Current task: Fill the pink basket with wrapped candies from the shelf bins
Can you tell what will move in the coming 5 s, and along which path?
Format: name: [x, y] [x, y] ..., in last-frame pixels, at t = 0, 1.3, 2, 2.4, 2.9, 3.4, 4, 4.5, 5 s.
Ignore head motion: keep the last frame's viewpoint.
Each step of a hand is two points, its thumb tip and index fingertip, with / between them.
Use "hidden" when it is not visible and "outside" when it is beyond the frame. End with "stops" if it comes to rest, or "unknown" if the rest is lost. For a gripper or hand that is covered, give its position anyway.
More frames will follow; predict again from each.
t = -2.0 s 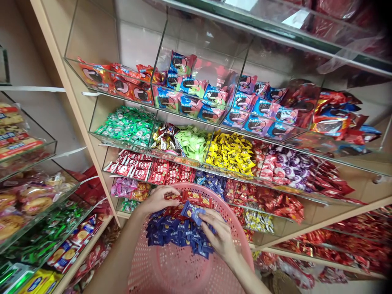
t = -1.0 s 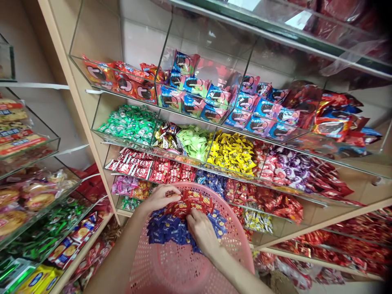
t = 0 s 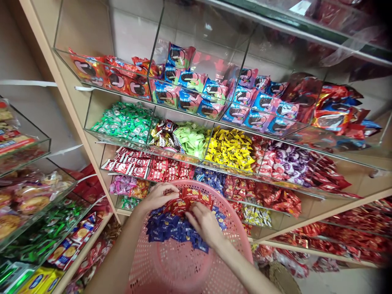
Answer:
blue wrapped candy: hidden hidden [193, 203] [184, 206] [193, 199] [224, 221] [216, 215] [212, 215] [209, 215]
left hand: [177, 195]/[179, 193] [177, 194]/[179, 193] [180, 201]/[180, 199] [178, 203]/[175, 204] [179, 197]/[179, 197] [180, 196]/[181, 196] stops
right hand: [190, 213]/[189, 214] [213, 171]/[215, 172] [201, 204]/[203, 206] [191, 206]/[193, 209] [202, 198]/[203, 201] [224, 214]/[228, 215] [215, 210]/[219, 211] [213, 209]/[218, 212] [213, 213]/[214, 217]

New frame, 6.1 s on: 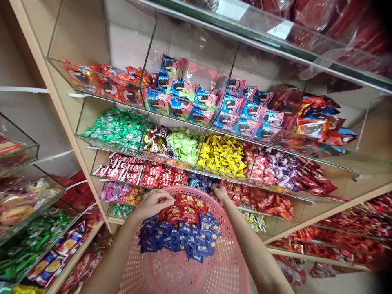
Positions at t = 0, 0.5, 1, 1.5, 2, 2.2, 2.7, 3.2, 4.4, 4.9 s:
blue wrapped candy: hidden [222, 202] [213, 212] [219, 206] [216, 210] [214, 211] [214, 214] hidden hidden hidden
blue wrapped candy: hidden hidden hidden hidden hidden hidden hidden hidden [195, 190] [174, 209]
right hand: [210, 183]/[211, 184] [226, 197]/[222, 201] [217, 207]/[211, 211] [219, 213]/[221, 211] [217, 211]/[218, 209] [215, 211]/[217, 212] [213, 199]/[221, 197] [196, 174]/[197, 170] [191, 197]/[194, 200] [174, 218]/[175, 221]

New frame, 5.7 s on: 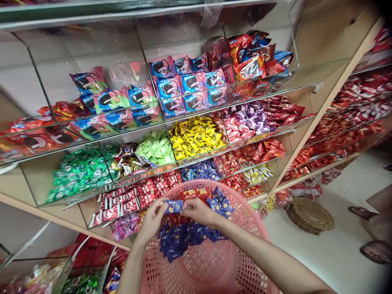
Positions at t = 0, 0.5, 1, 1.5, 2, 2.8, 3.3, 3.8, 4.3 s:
pink perforated plastic basket: [205, 246] [207, 247] [208, 245] [208, 246] [208, 248] [209, 252] [209, 252] [208, 257] [219, 244]
blue wrapped candy: [175, 207] [215, 180] [218, 193] [217, 194] [216, 195] hidden hidden hidden hidden
left hand: [168, 204]/[167, 211] [169, 205]/[173, 206] [170, 204]/[174, 206] [171, 205]/[174, 206] [173, 207]/[174, 207] [168, 232]/[168, 229] [156, 232]/[152, 219] [157, 238]/[157, 225] [167, 228]/[164, 217]
right hand: [180, 213]/[185, 214] [214, 181]/[215, 183] [220, 186]/[217, 188] [219, 195]/[221, 187] [220, 194]/[223, 194] [245, 214]/[242, 206] [247, 217]/[242, 209] [254, 223]/[249, 217] [260, 208]/[255, 203]

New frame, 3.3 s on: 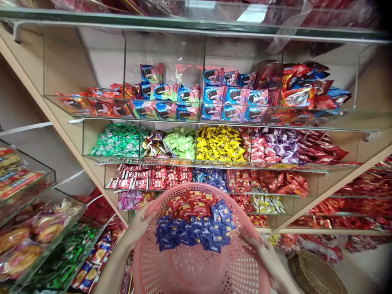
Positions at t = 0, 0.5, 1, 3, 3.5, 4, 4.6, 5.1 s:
pink perforated plastic basket: [199, 250] [197, 253] [211, 247] [253, 251] [166, 256] [122, 271] [136, 250] [142, 254]
left hand: [159, 211]/[157, 200] [158, 216]/[160, 207] [169, 212]/[167, 203] [198, 253]/[191, 235] [103, 263]/[109, 244] [60, 243]/[60, 258] [128, 186]/[125, 196] [138, 193]/[133, 202]
right hand: [246, 235]/[242, 226] [251, 243]/[248, 237] [263, 232]/[258, 226] unknown

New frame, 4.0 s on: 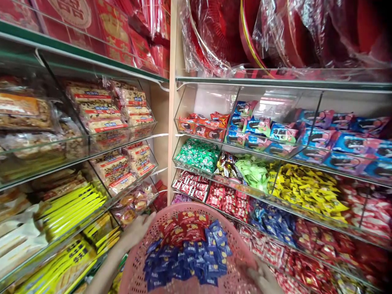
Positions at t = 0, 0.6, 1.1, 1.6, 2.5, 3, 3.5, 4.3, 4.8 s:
pink perforated plastic basket: [191, 265] [200, 253] [204, 260] [236, 263] [278, 293] outside outside [266, 291] [267, 292]
left hand: [155, 215]/[151, 226] [196, 190]/[190, 197] [203, 200]/[195, 205] [231, 202]/[219, 206] [252, 210]/[237, 215] [245, 212]/[230, 217] [242, 211]/[229, 216] stops
right hand: [246, 265]/[236, 251] [243, 231]/[236, 225] [253, 247]/[248, 244] [325, 227]/[315, 215] [333, 203]/[328, 201] [356, 224]/[343, 220] unknown

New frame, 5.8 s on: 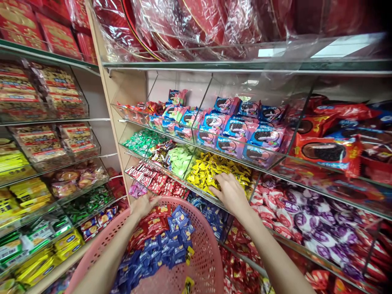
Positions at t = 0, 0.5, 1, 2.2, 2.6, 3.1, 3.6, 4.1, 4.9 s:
pink perforated plastic basket: [156, 262] [154, 266] [154, 267] [154, 266] [152, 271] stops
yellow wrapped candy: hidden hidden hidden hidden [194, 222] [192, 240] [191, 253] stops

